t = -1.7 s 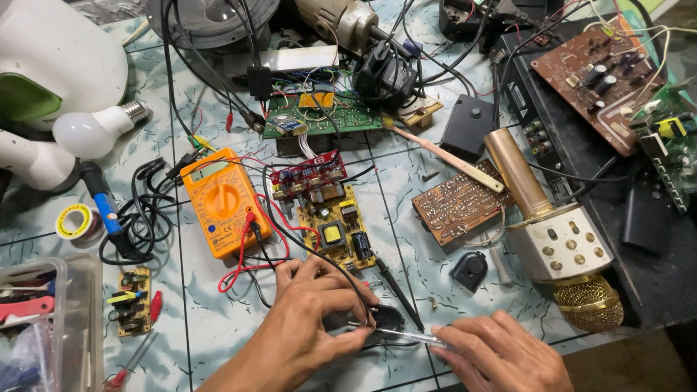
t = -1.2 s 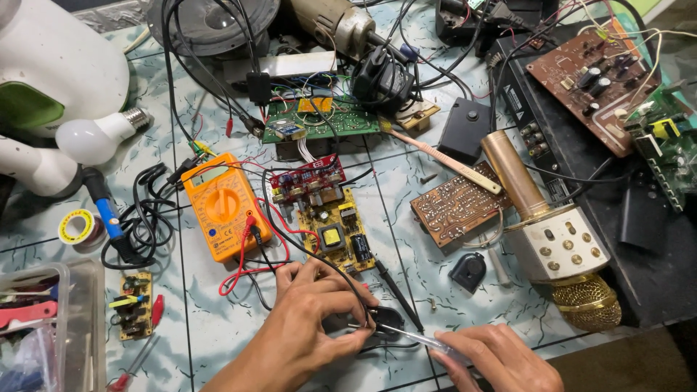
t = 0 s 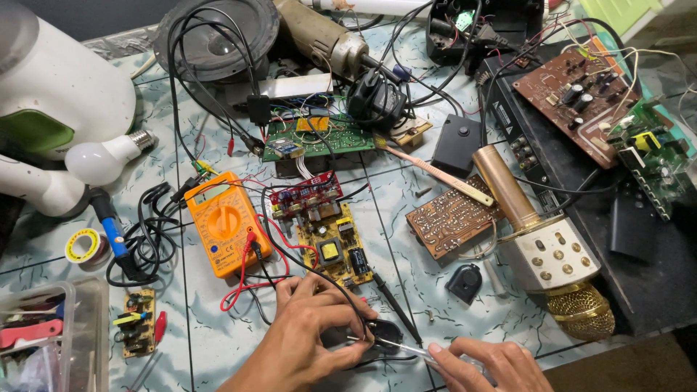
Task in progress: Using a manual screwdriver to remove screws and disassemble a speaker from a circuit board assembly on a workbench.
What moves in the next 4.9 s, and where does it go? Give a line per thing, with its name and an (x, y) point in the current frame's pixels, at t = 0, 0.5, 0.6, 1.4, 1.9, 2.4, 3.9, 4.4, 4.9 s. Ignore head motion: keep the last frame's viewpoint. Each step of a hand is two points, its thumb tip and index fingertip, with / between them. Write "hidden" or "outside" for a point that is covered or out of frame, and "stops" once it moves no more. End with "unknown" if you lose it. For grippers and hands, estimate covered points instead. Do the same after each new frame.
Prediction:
right hand: (447, 360)/(436, 341) (436, 364)/(433, 343) (436, 359)/(432, 340) (438, 356)/(432, 339) (437, 352)/(434, 343) (443, 353)/(433, 337) (438, 357)/(437, 343) (435, 359)/(434, 353) (432, 368)/(443, 359)

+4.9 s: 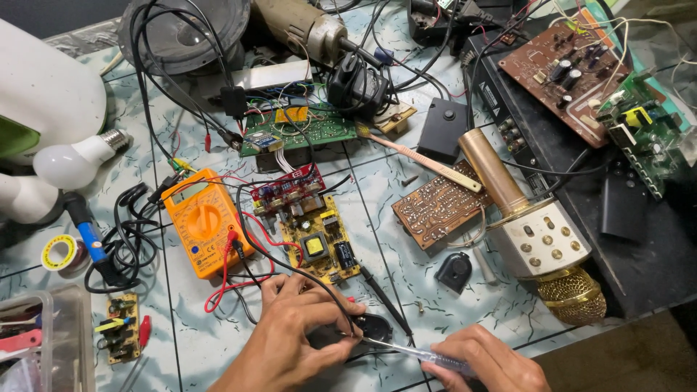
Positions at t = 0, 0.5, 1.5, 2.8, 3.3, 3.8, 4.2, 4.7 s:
right hand: (423, 360)/(433, 351) (417, 358)/(434, 336) (424, 354)/(431, 350) (419, 362)/(430, 341) (423, 354)/(428, 347) (427, 356)/(432, 345) (413, 349)/(428, 339) (416, 356)/(425, 349)

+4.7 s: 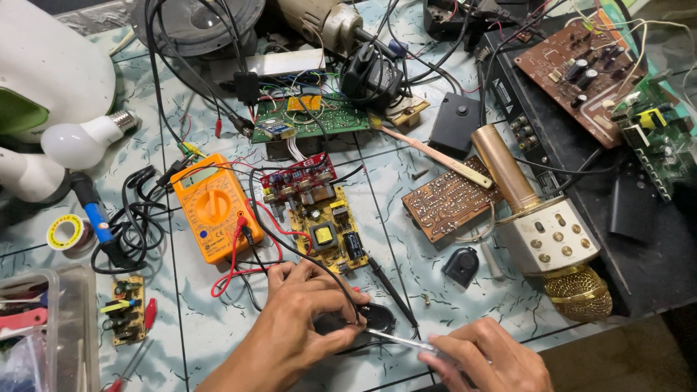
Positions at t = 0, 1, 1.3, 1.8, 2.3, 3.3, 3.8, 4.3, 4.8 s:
right hand: (423, 346)/(433, 339) (424, 333)/(424, 330) (430, 331)/(426, 329) (430, 334)/(426, 330) (426, 345)/(424, 334) (422, 364)/(431, 341) (425, 356)/(431, 338) (425, 355)/(432, 339) (428, 345)/(429, 328)

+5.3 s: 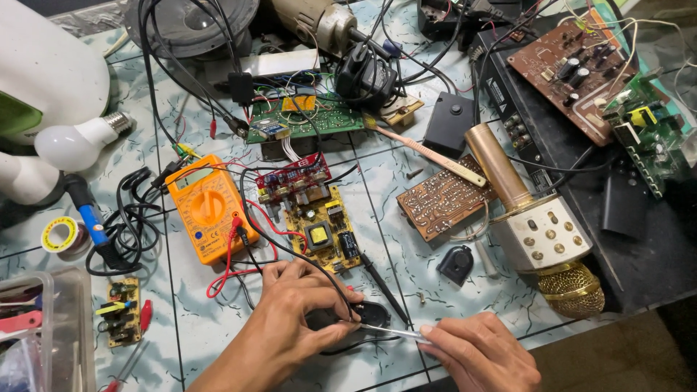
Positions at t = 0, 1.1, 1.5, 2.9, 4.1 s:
right hand: (418, 337)/(423, 329) (420, 341)/(424, 329) (422, 339)/(421, 320) (416, 337)/(421, 323) (426, 331)/(427, 314)

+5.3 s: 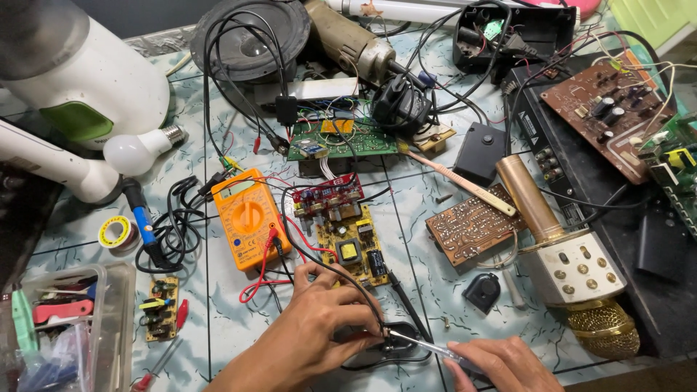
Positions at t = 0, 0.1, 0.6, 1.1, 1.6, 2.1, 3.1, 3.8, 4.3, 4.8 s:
clear-handled screwdriver: (442, 351) (442, 350) (446, 350) (444, 352) (444, 353) (447, 357) (439, 364) stops

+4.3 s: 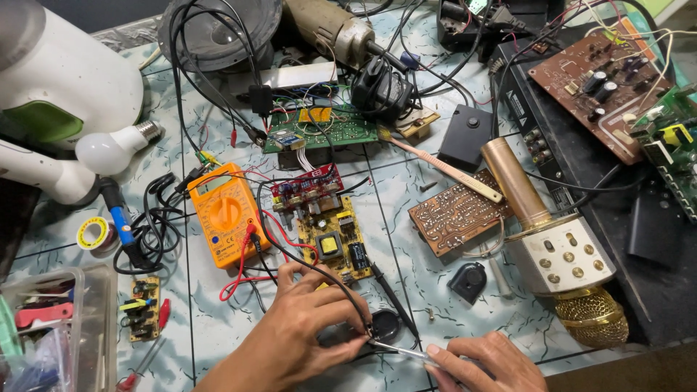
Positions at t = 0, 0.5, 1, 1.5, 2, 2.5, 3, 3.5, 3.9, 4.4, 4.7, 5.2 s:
clear-handled screwdriver: (423, 356) (426, 357) (427, 346) (425, 346) (425, 344) (424, 342) (424, 338) (424, 338) (423, 335) (433, 360) (436, 361) (431, 354)
small black housing with cable: (370, 326) (369, 325) (369, 326) (368, 326) (368, 326) (369, 325) (369, 325) (369, 325) (369, 324) (374, 333) (374, 342) (373, 344)
right hand: (431, 359)/(430, 345) (430, 361)/(433, 345) (438, 348)/(438, 337) (456, 383)/(432, 336) outside/(432, 333) (442, 388)/(429, 330) outside/(429, 328) (449, 359)/(430, 329) (453, 346)/(432, 328) (445, 366)/(445, 343) (443, 364)/(446, 344) (438, 357)/(439, 337)

